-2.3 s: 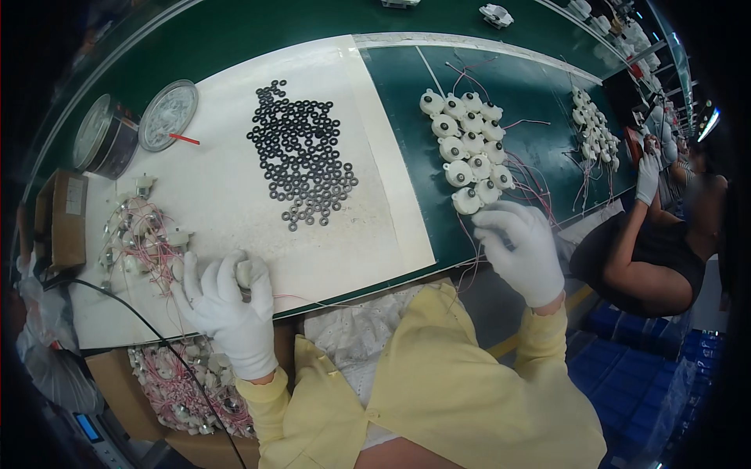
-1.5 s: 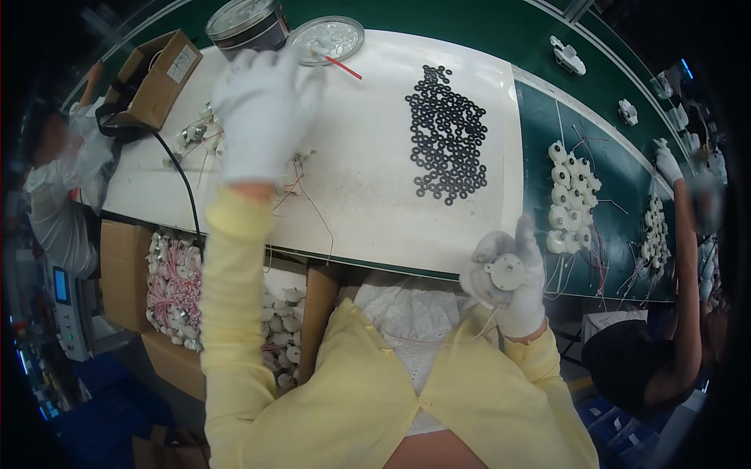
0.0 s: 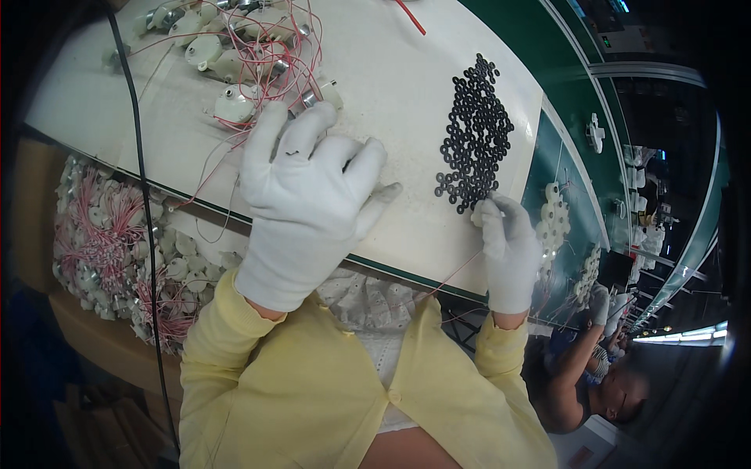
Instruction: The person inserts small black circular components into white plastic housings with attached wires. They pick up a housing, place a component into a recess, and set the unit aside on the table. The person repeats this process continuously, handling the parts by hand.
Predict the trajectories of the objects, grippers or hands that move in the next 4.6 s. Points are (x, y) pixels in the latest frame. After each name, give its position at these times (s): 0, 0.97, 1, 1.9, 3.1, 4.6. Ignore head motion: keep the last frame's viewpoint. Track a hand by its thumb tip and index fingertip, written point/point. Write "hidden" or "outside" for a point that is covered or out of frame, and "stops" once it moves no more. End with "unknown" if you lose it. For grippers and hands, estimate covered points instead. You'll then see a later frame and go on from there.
white plastic housing with wires: (483, 213) (484, 231) (484, 231) (479, 258) (541, 265) hidden
white plastic housing with wires: hidden hidden hidden (343, 180) (326, 180) (482, 228)
small black ring: hidden (475, 231) (475, 231) (476, 262) hidden hidden
left hand: (377, 186)/(363, 158) (377, 179)/(370, 149) (376, 179)/(371, 148) (359, 172)/(364, 143) (336, 182)/(354, 116) (365, 120)/(364, 103)
right hand: (485, 208)/(490, 196) (533, 229)/(534, 215) (529, 230)/(532, 214) (466, 267)/(492, 237) (546, 282)/(560, 264) (478, 236)/(478, 212)

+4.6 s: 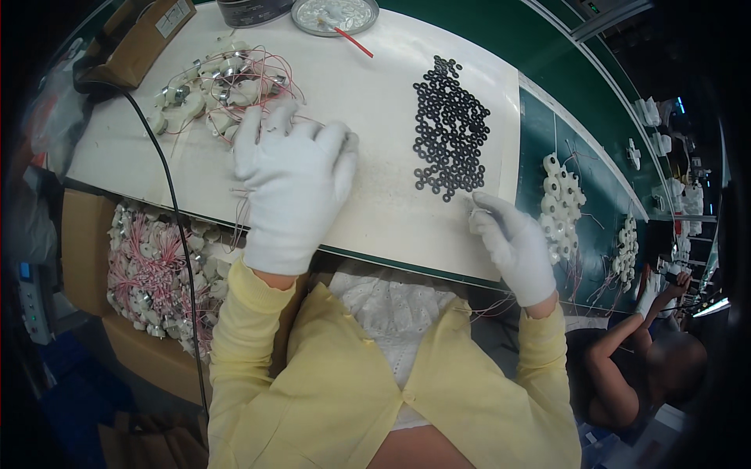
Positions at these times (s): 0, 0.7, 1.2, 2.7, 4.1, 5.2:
white plastic housing with wires: (481, 216) (461, 206) (467, 235) (588, 265) hidden hidden
white plastic housing with wires: hidden hidden hidden (335, 207) (490, 274) (483, 205)
small black ring: hidden (451, 199) hidden (589, 259) hidden hidden
left hand: (341, 141)/(335, 128) (365, 201)/(362, 174) (363, 200)/(362, 175) (338, 198)/(346, 171) (493, 285)/(512, 233) (340, 201)/(339, 154)
right hand: (478, 224)/(475, 201) (461, 219)/(464, 190) (462, 250)/(469, 232) (573, 275)/(590, 248) (446, 281)/(500, 238) (475, 226)/(481, 191)

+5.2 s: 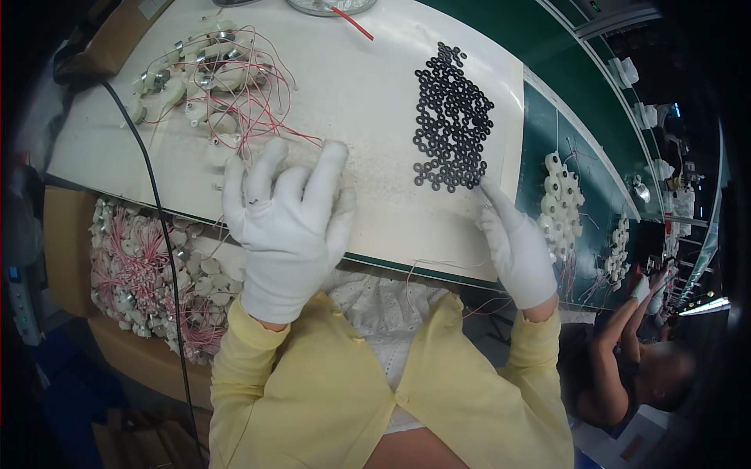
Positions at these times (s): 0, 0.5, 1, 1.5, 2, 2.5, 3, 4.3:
white plastic housing with wires: (482, 202) (478, 204) (478, 201) (472, 203) (474, 194) (481, 210) (472, 199) (480, 219)
small black ring: hidden hidden hidden (461, 194) (460, 192) (460, 192) (461, 192) (469, 216)
left hand: (332, 194)/(333, 144) (356, 193)/(360, 147) stops
right hand: (474, 223)/(481, 187) (472, 215)/(476, 179) (477, 206)/(479, 183) (475, 214)/(471, 191) (477, 203)/(474, 180) (485, 219)/(481, 197) (473, 204)/(474, 184) (484, 226)/(482, 205)

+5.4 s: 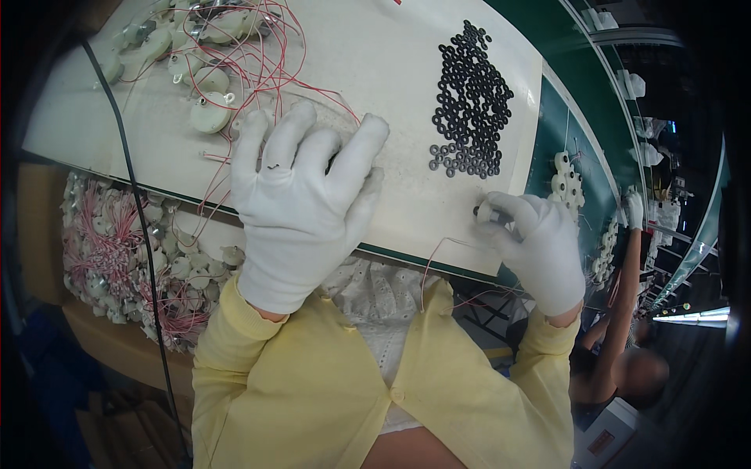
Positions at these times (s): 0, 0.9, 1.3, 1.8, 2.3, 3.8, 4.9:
white plastic housing with wires: (487, 213) (485, 219) (475, 240) (588, 261) (567, 204) (561, 188) hidden
white plastic housing with wires: hidden hidden (344, 177) (315, 169) (296, 167) (296, 167) hidden
left hand: (358, 168)/(375, 118) (351, 170)/(369, 120) (344, 167)/(359, 116) (322, 163)/(328, 118) (302, 159)/(309, 119) (300, 158)/(310, 120) (366, 177)/(376, 144)
right hand: (487, 228)/(494, 207) (485, 273)/(480, 247) (444, 247)/(478, 211) (576, 258)/(590, 250) (567, 218)/(573, 202) (577, 233)/(577, 225) outside

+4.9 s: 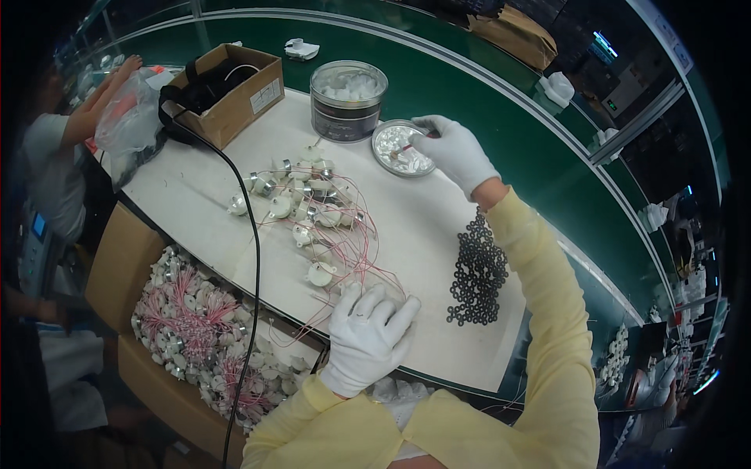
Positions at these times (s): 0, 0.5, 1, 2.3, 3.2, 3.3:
white plastic housing with wires: hidden hidden hidden (374, 336) (356, 330) (356, 330)
red-handled brush: (413, 143) (420, 148) (421, 144) (608, 305) (576, 305) (576, 305)
left hand: (406, 323)/(413, 304) (407, 324)/(414, 306) (406, 323)/(413, 306) (373, 321)/(386, 300) (354, 315)/(365, 290) (354, 315)/(365, 290)
right hand: (412, 139)/(413, 125) (414, 138)/(412, 148) (418, 136)/(414, 146) (623, 312)/(611, 305) (582, 307)/(572, 302) (582, 307)/(572, 303)

